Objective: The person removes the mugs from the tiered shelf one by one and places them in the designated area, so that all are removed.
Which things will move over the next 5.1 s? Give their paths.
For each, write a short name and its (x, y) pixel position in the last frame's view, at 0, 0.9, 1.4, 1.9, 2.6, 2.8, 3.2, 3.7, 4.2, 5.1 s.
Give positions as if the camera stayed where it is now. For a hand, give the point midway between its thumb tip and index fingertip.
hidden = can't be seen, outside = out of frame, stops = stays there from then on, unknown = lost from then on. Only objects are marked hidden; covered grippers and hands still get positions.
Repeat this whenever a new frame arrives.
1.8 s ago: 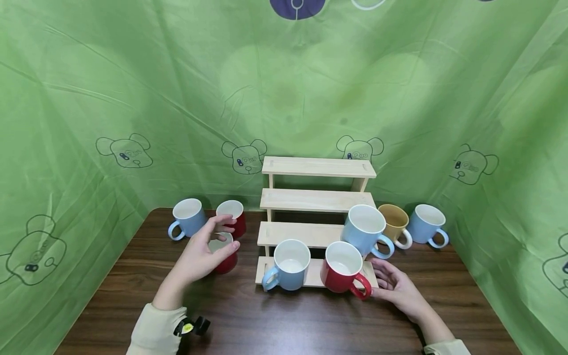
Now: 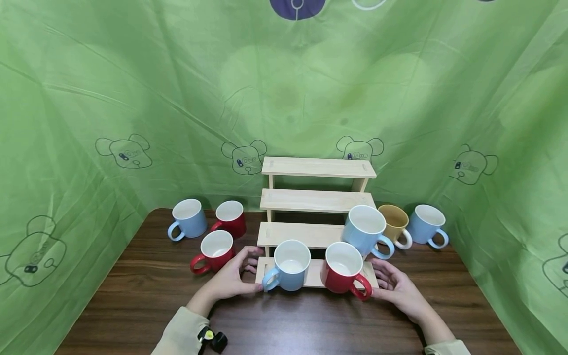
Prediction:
light blue mug: (364, 230) (364, 230) (364, 230) (365, 229) (364, 229) (365, 229) (364, 229) (369, 228) (382, 227) (420, 237)
right hand: (370, 276) (389, 247) (381, 217) (369, 218) (367, 221) (366, 222) (367, 221) (371, 220) (386, 219) (427, 232)

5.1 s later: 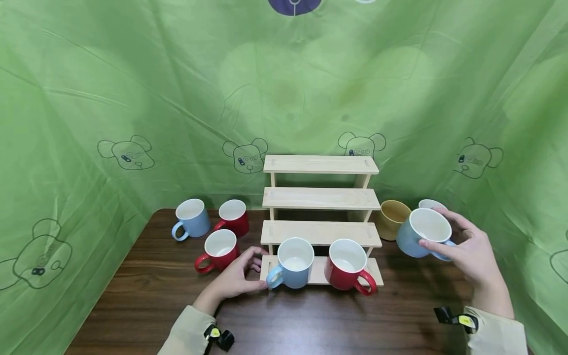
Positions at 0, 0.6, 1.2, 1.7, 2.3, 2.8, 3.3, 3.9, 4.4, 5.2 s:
light blue mug: (424, 233) (424, 242) (412, 254) (411, 258) stops
right hand: (431, 228) (431, 235) (418, 248) (417, 253) (416, 254) (415, 254) (425, 242) (412, 234) (375, 241) (345, 249)

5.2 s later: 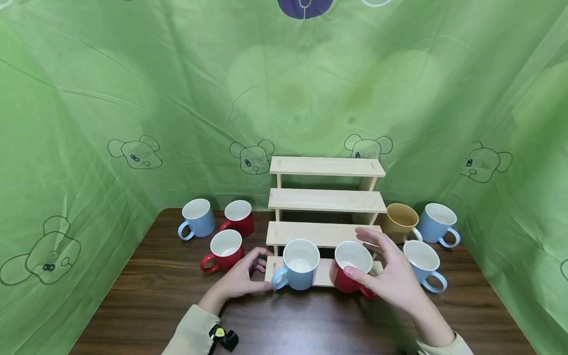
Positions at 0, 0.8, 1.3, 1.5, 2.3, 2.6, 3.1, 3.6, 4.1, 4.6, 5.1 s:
red mug: (351, 266) (351, 266) (351, 266) (352, 266) (351, 267) (352, 267) (359, 262) (375, 254) (394, 246) (409, 240) (437, 234)
right hand: (351, 251) (348, 257) (348, 260) (348, 261) (348, 261) (349, 260) (358, 254) (376, 247) (398, 237) (415, 229) (445, 225)

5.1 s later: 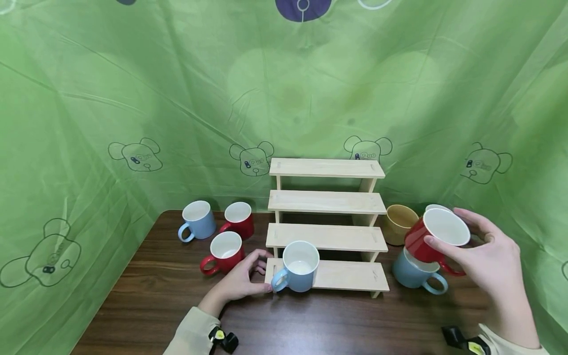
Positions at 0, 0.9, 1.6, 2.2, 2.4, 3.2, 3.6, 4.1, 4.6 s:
red mug: (438, 236) (469, 241) (467, 252) (460, 257) (457, 259) stops
right hand: (445, 226) (475, 233) (472, 245) (462, 251) (459, 252) (455, 255) (456, 255) (458, 247) (436, 240)

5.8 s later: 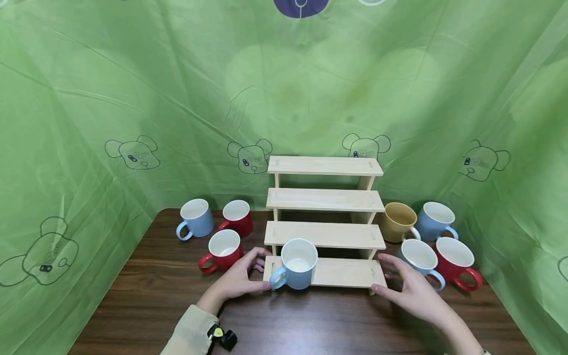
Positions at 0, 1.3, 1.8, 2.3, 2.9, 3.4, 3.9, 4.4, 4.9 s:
left hand: (270, 272) (270, 272) (268, 270) (260, 264) (268, 249) (288, 254) (296, 256) (298, 258) (300, 259)

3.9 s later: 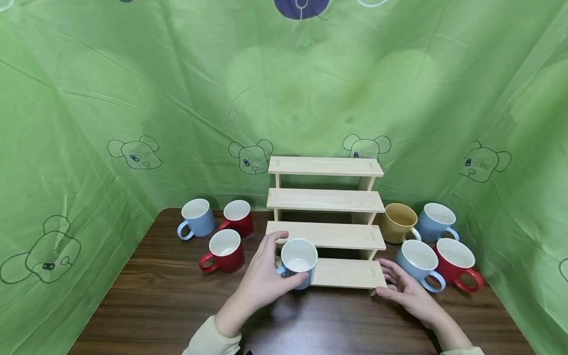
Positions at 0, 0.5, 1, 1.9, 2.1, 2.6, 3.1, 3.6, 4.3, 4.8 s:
light blue mug: (299, 263) (298, 264) (299, 263) (299, 264) (300, 265) (294, 262) (262, 245) (214, 226) (180, 229) (173, 236)
left hand: (296, 256) (298, 257) (300, 259) (301, 261) (302, 261) (296, 259) (263, 243) (211, 221) (176, 223) (168, 230)

